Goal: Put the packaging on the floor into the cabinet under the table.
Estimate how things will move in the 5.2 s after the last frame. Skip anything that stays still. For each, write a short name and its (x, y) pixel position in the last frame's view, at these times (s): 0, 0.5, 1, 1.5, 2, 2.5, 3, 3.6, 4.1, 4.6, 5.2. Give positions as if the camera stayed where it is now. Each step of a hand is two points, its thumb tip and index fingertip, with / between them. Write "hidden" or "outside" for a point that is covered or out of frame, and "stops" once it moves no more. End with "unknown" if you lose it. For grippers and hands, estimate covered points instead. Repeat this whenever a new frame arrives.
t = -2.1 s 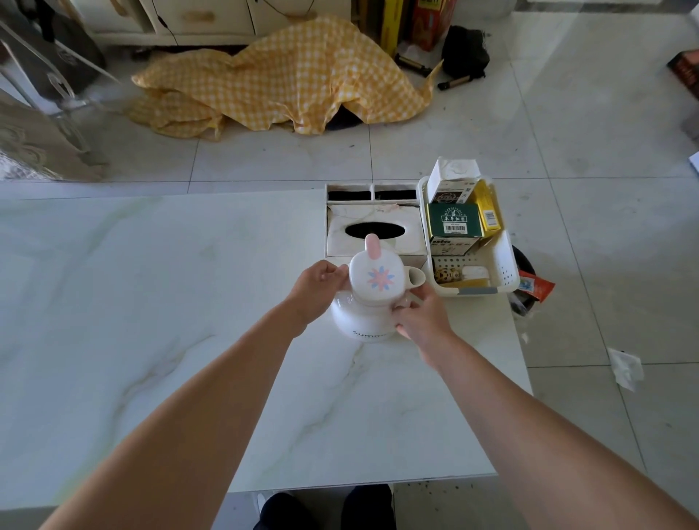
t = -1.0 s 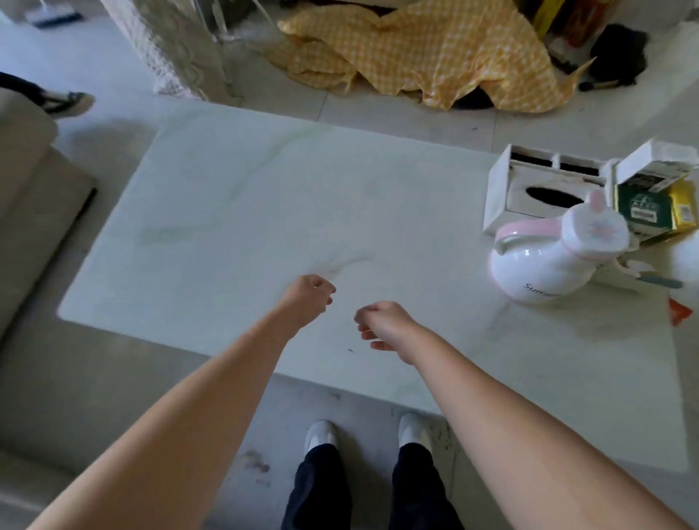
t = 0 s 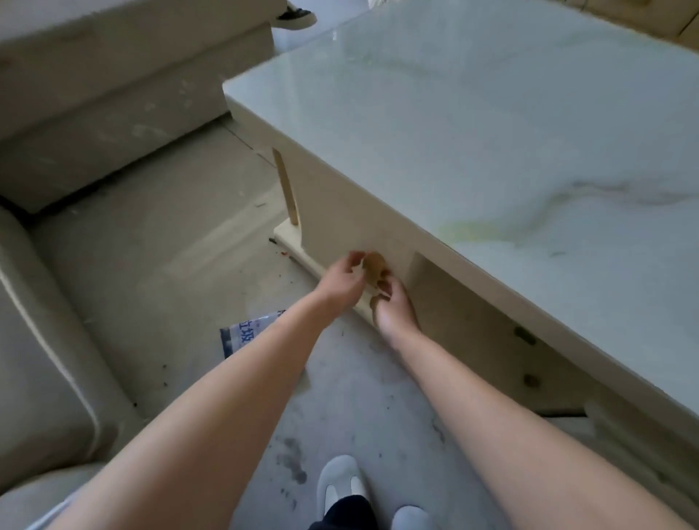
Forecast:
cream cabinet door with wooden handle: (347, 232) (339, 237) (303, 243) (249, 242) (228, 243) (228, 243) (228, 243) (228, 243) (228, 243) (228, 243) (252, 255)
blue and white pack of garbage bags: (251, 333) (251, 333) (251, 333) (251, 333) (251, 333) (259, 348) (304, 331) (343, 282) (368, 244) stops
left hand: (365, 269)/(364, 257) (390, 294)/(345, 284) (327, 322)/(310, 297) (223, 297)/(216, 274) (227, 325)/(203, 319) (243, 367)/(237, 370) (279, 326)/(280, 313) (322, 290)/(310, 278) (340, 280)/(333, 263) (298, 308)/(304, 310) (204, 292)/(227, 298)
right hand: (374, 298)/(379, 271) (342, 330)/(341, 304) (318, 342)/(307, 312) (227, 342)/(225, 287) (284, 341)/(288, 327) (292, 362)/(297, 350) (306, 363)/(320, 360) (348, 307)/(353, 309) (352, 297)/(356, 285) (311, 302)/(314, 290) (236, 325)/(245, 284)

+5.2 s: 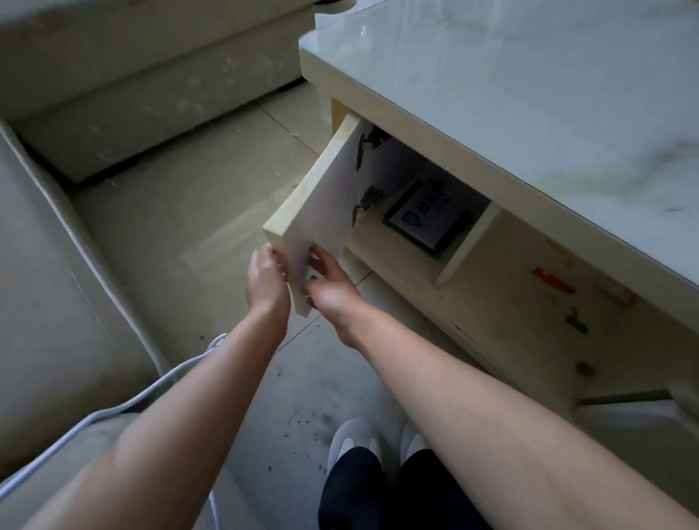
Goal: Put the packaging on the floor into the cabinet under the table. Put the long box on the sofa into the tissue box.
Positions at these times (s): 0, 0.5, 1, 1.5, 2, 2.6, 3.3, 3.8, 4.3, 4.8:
cream cabinet door with wooden handle: (319, 210) (401, 204) (415, 198) (414, 206) (414, 206) (414, 206) (414, 206) hidden hidden hidden
long blue box with red end: hidden hidden hidden hidden outside outside (256, 481) outside hidden hidden
left hand: (269, 245)/(288, 255) (452, 261)/(439, 277) (440, 223)/(431, 237) (414, 227)/(413, 228) outside outside (124, 427)/(98, 406) outside unknown
right hand: (299, 282)/(306, 242) (439, 261)/(435, 272) (449, 249)/(441, 255) (414, 254)/(421, 251) outside/(2, 473) outside outside/(316, 425) outside unknown

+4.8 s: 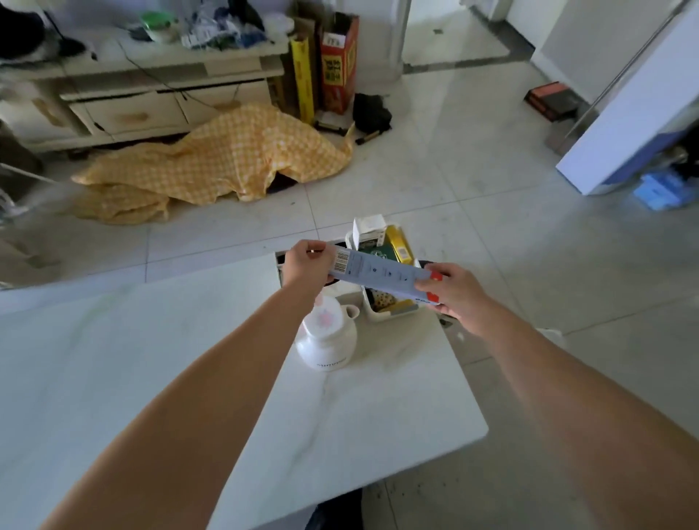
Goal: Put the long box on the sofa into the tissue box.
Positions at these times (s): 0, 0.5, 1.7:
long blue box with red end: (380, 274) (369, 232) (342, 227)
left hand: (330, 245)/(326, 246) (321, 226)/(321, 227) (326, 225)/(330, 216)
right hand: (415, 284)/(425, 269) (392, 231)/(394, 220) (355, 210)/(346, 204)

